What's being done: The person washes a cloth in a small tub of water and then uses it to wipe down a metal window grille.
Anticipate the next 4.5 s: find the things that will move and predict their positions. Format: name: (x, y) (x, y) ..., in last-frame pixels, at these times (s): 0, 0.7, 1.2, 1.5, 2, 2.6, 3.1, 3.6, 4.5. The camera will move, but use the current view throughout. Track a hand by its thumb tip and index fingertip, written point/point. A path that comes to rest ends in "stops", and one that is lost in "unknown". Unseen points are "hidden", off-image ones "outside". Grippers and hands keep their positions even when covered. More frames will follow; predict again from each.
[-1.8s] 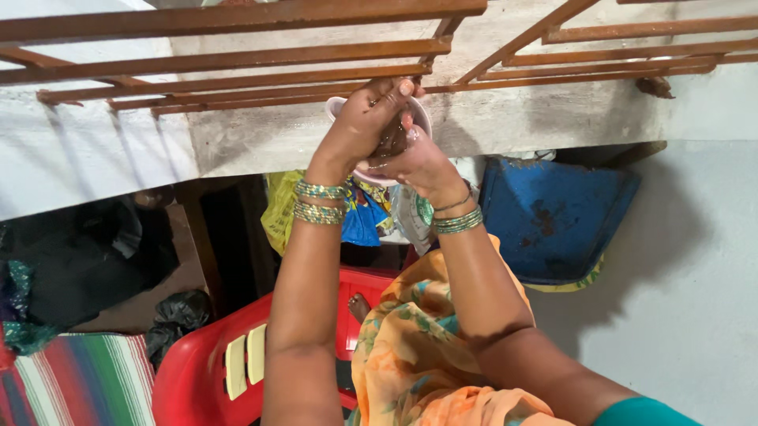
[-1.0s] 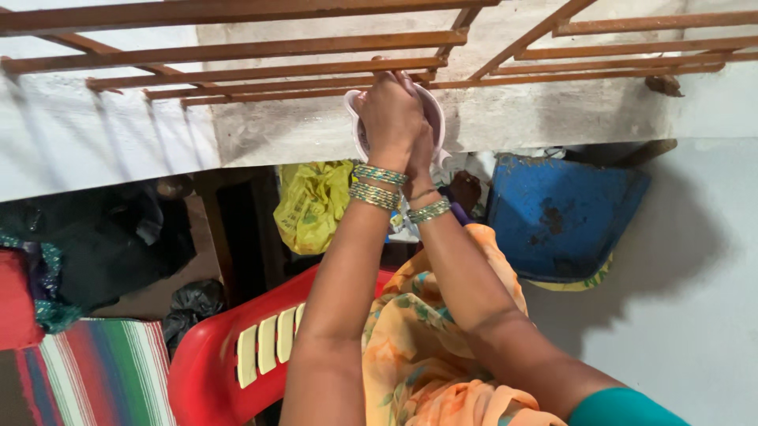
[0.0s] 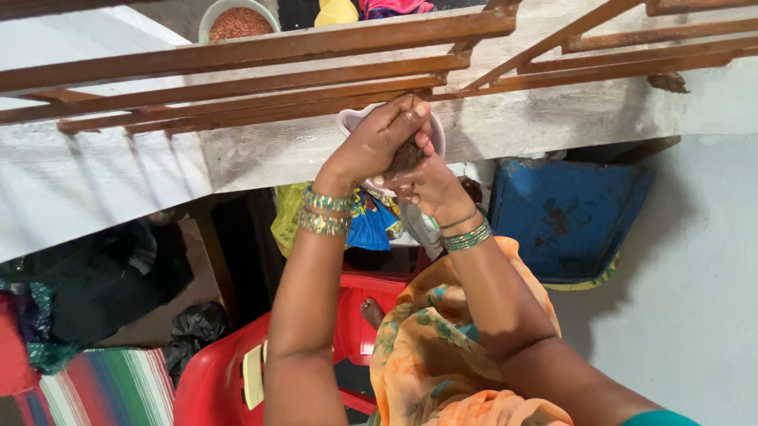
brown cloth: (405, 157) hidden hidden hidden (378, 310) outside outside outside outside
left hand: (424, 108)/(428, 128) (431, 87)/(424, 101) (428, 81)/(424, 105) (402, 70)/(412, 98) (365, 317)/(367, 282) (396, 398)/(366, 366) outside outside outside
right hand: (383, 179)/(386, 149) (407, 135)/(394, 115) (399, 134)/(380, 125) (420, 109)/(395, 101) (397, 299)/(386, 282) outside outside outside outside

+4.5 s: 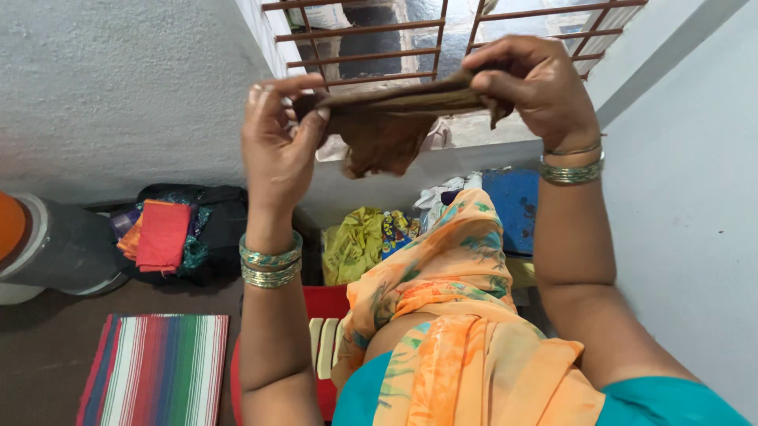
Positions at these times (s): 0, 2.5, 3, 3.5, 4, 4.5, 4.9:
brown cloth: (391, 121) hidden hidden hidden outside outside outside
left hand: (323, 120)/(316, 96) outside outside outside outside outside outside

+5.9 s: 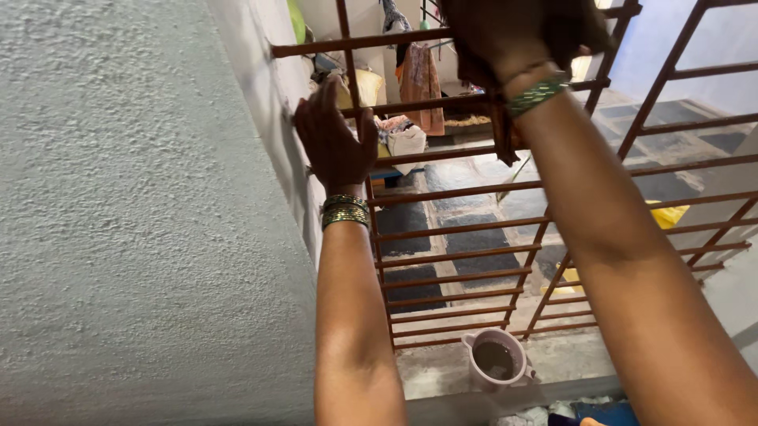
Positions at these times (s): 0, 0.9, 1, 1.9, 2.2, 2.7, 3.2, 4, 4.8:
brown cloth: (467, 87) (586, 74) (578, 70) (518, 74) (536, 86) (366, 95) (555, 126) (471, 148) (547, 194)
left hand: (367, 107)/(332, 75) (368, 109)/(340, 81) (366, 106)/(340, 80) (362, 116)/(326, 87) (347, 119)/(320, 89) (347, 114)/(309, 86) (333, 120)/(294, 83) (305, 130)/(266, 98) (319, 119)/(279, 93)

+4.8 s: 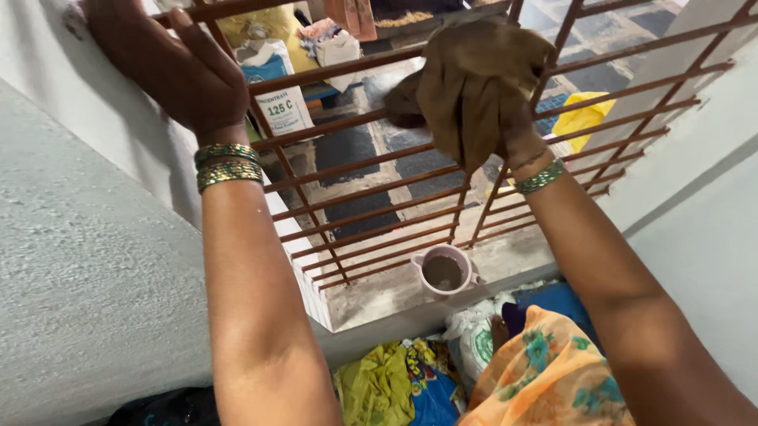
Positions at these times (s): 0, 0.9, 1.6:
brown cloth: (474, 85) (421, 69) (448, 107)
left hand: (177, 13)/outside (184, 27)/outside (315, 177)/(266, 161)
right hand: (468, 65)/(477, 52) (412, 88)/(424, 55) (439, 135)/(423, 105)

